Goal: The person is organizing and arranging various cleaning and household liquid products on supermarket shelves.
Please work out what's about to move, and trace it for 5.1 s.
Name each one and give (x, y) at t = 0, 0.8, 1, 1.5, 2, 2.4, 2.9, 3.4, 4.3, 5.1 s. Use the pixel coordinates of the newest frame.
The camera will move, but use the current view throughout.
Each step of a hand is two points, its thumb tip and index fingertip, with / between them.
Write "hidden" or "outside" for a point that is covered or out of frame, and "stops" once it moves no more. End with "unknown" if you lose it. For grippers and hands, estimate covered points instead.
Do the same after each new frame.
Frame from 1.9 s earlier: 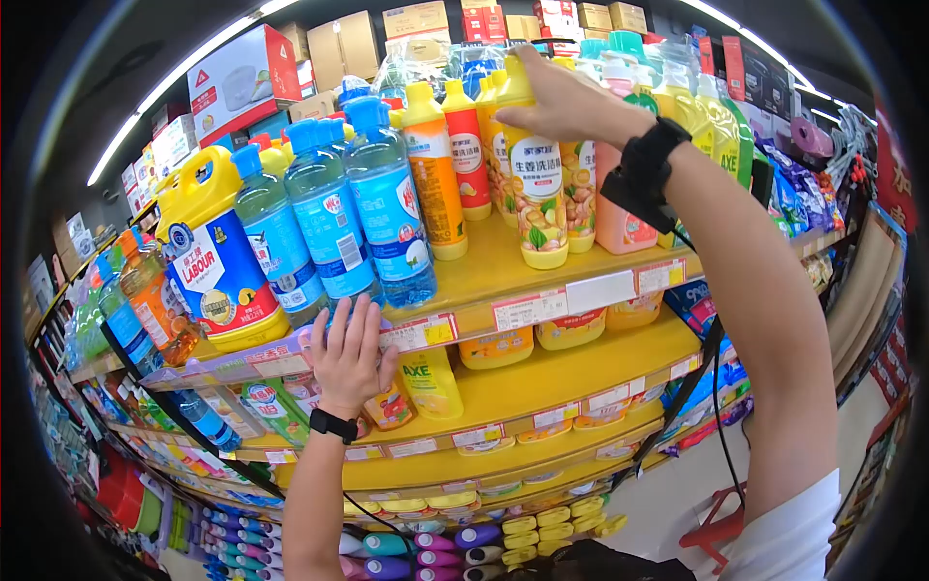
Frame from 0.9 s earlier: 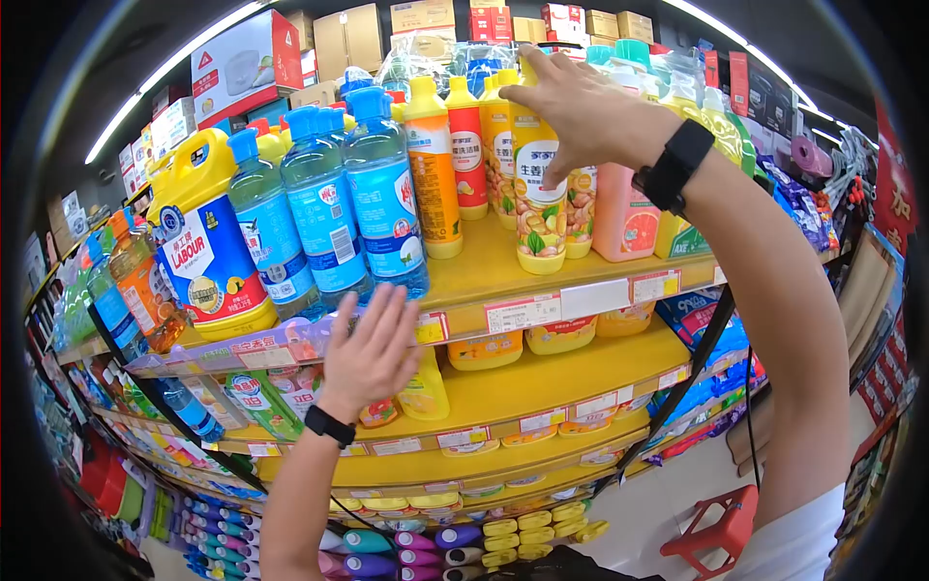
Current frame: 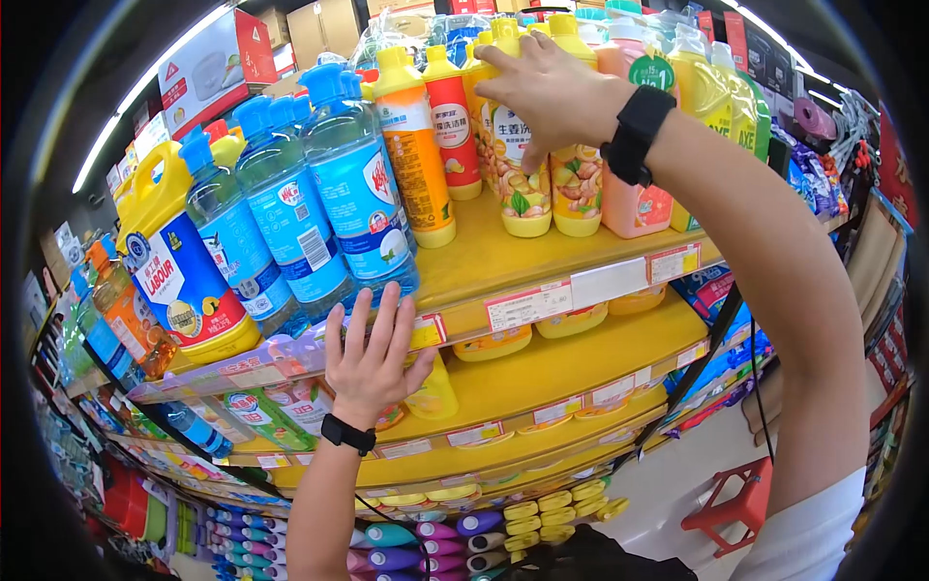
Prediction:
yellow ginger dish soap bottle: (520, 145) (524, 124) stops
orange dish soap bottle with yellow cap: (415, 151) (415, 151) (415, 151) (418, 153) (421, 152) (415, 153) (427, 130) stops
clear blue bottle with blue cap: (359, 186) (359, 186) (359, 186) (359, 186) (359, 186) (359, 186) (359, 186) (359, 186) (359, 186) (363, 204)
left hand: (427, 343)/(404, 298) (429, 342)/(409, 298) (432, 344)/(409, 300) (436, 344)/(409, 302) (435, 345)/(408, 302) (436, 345)/(407, 303) (435, 346)/(406, 303) (433, 346)/(405, 302) (567, 320)/(569, 260) (390, 137)/(349, 87)
right hand: (540, 157)/(486, 89) (441, 79)/(441, 42) (404, 52)/(416, 43) (381, 59)/(393, 57) (374, 67)/(408, 56) (375, 67)/(399, 61) (483, 50)/(499, 36) (653, 264)/(662, 234) stops

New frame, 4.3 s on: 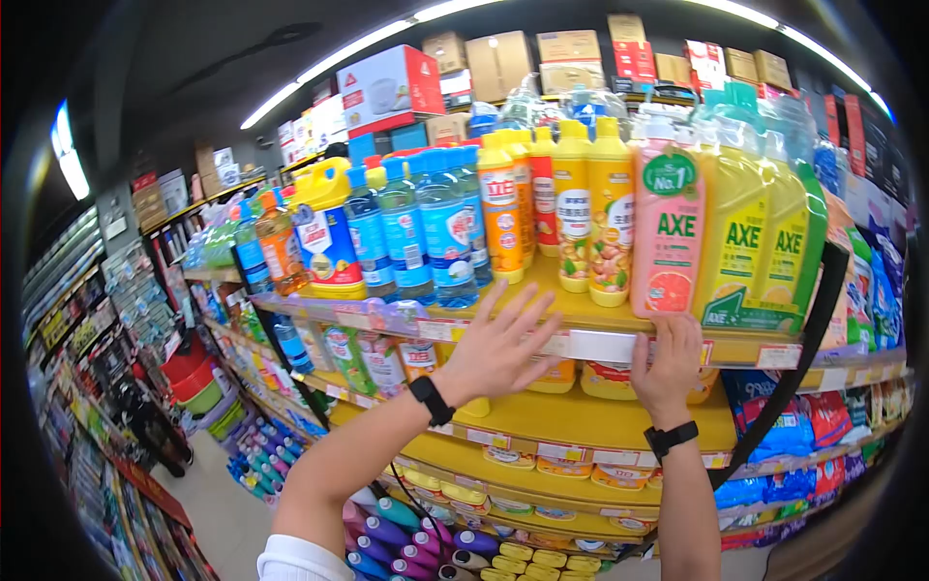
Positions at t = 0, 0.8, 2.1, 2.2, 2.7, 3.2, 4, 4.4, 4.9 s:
clear blue bottle with blue cap: (447, 232) (449, 239) (562, 233) (560, 231) (527, 225) (534, 221) stops
clear blue bottle with blue cap: (405, 232) (405, 232) (405, 232) (405, 232) (405, 232) (405, 232) (408, 239) (418, 233) (427, 235)
left hand: (550, 357)/(556, 312) (473, 201)/(452, 163) (585, 192)/(569, 161) (578, 191)/(563, 160) (528, 238)/(535, 161) (528, 240)/(544, 162) (420, 198)/(389, 153) (429, 208)/(393, 150) (454, 208)/(429, 143)

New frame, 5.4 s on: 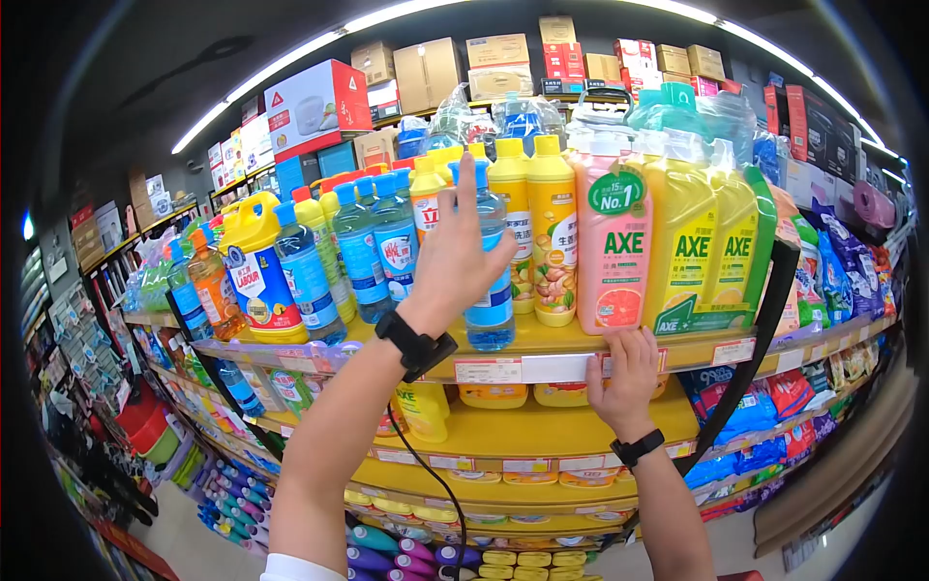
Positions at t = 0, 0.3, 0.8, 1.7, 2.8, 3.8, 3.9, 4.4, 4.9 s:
clear blue bottle with blue cap: (483, 269) (519, 262) (515, 261) stops
clear blue bottle with blue cap: (308, 276) (308, 276) (308, 276) (308, 276) (432, 260) (449, 259) stops
clear blue bottle with blue cap: (361, 256) (361, 256) (361, 256) (361, 256) (361, 256) (358, 255) (359, 255) (345, 260) (299, 278)
left hand: (506, 236)/(459, 156) (537, 230)/(484, 163) (531, 230)/(482, 182) (329, 303)/(296, 271) (457, 287)/(409, 254) (379, 266)/(346, 242) (378, 266)/(346, 240) (376, 277)/(337, 250) (339, 289)/(303, 271)
right hand: (595, 357)/(610, 336) (596, 360)/(610, 334) (761, 297)/(784, 279) (774, 278)/(786, 274) stops

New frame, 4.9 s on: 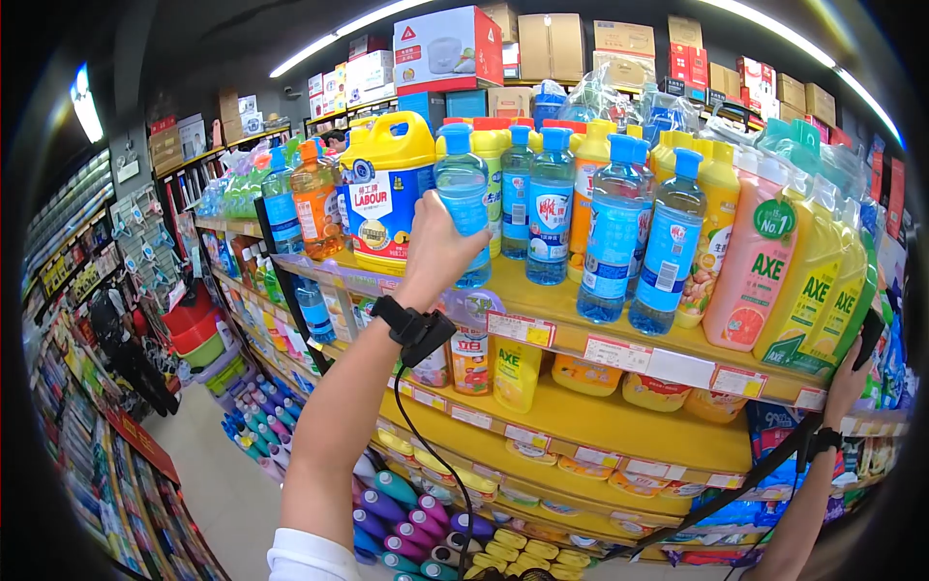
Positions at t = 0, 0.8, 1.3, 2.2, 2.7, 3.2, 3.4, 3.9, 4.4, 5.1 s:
clear blue bottle with blue cap: (613, 232) (613, 232) (613, 232) (613, 232) (613, 232) (613, 232) (613, 232) (613, 232) (606, 228) (547, 208)
clear blue bottle with blue cap: (549, 209) (549, 209) (549, 209) (549, 209) (553, 208) (512, 213) (476, 212) stops
clear blue bottle with blue cap: (463, 208) (468, 200) (500, 194) (530, 170) (569, 154) stops
left hand: (485, 233)/(446, 203) (493, 230)/(448, 203) (507, 240)/(472, 217) (550, 210)/(520, 165) (583, 197)/(537, 147) (533, 196)/(488, 148) (504, 197)/(457, 148) (536, 206)/(468, 132) (626, 255)/(568, 189) (549, 258)/(515, 215)

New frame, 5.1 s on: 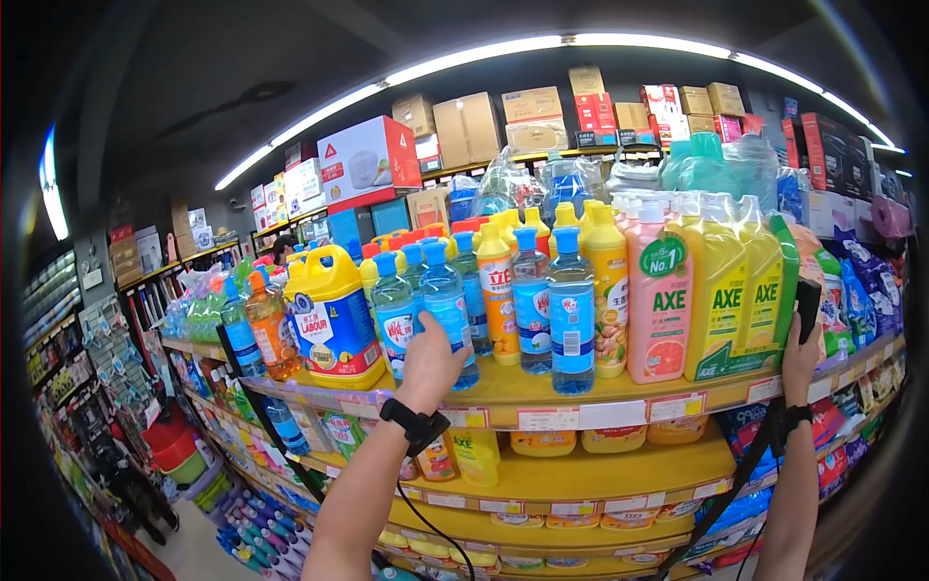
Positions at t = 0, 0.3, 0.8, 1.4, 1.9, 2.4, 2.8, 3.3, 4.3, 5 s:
clear blue bottle with blue cap: (531, 304) (531, 304) (531, 304) (531, 304) (531, 304) (535, 302) (511, 315) (483, 322) stops
clear blue bottle with blue cap: (570, 314) (570, 314) (572, 312) (460, 322) (439, 322) stops
clear blue bottle with blue cap: (447, 317) (459, 311) (481, 279) stops
left hand: (468, 352)/(431, 323) (470, 348)/(438, 324) (600, 338)/(538, 293) (487, 341)/(430, 305) (474, 346)/(433, 325) (556, 286)/(514, 246) (532, 298)/(485, 256) (504, 306)/(458, 269) (502, 412)/(482, 394) (500, 412)/(480, 394)
right hand: (798, 317)/(804, 317) (798, 318)/(803, 320) (798, 316)/(804, 323) (799, 316)/(805, 315) (797, 318)/(804, 322) (797, 317)/(805, 320) (797, 317)/(805, 319) (796, 317)/(804, 321) (646, 223)/(646, 207) (479, 236)/(496, 229)

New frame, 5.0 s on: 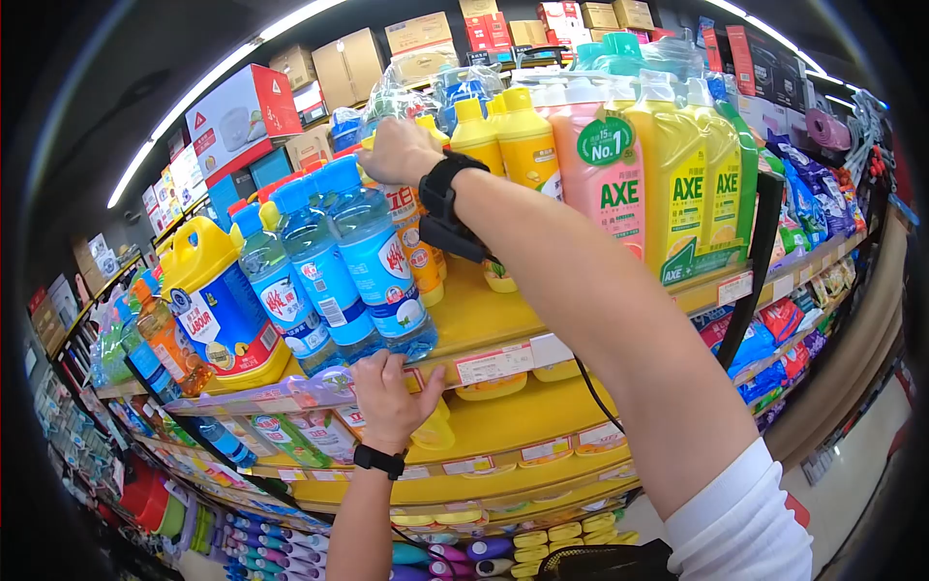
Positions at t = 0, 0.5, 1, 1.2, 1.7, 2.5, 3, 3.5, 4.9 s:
orange dish soap bottle with yellow cap: (409, 229) (436, 180) (497, 81) (474, 142) (465, 226) (468, 225) (468, 225) (468, 225) (443, 218)
orange dish soap bottle with yellow cap: (412, 207) (412, 207) (412, 207) (412, 207) (412, 207) (412, 207) (405, 206) (405, 209) (394, 194)

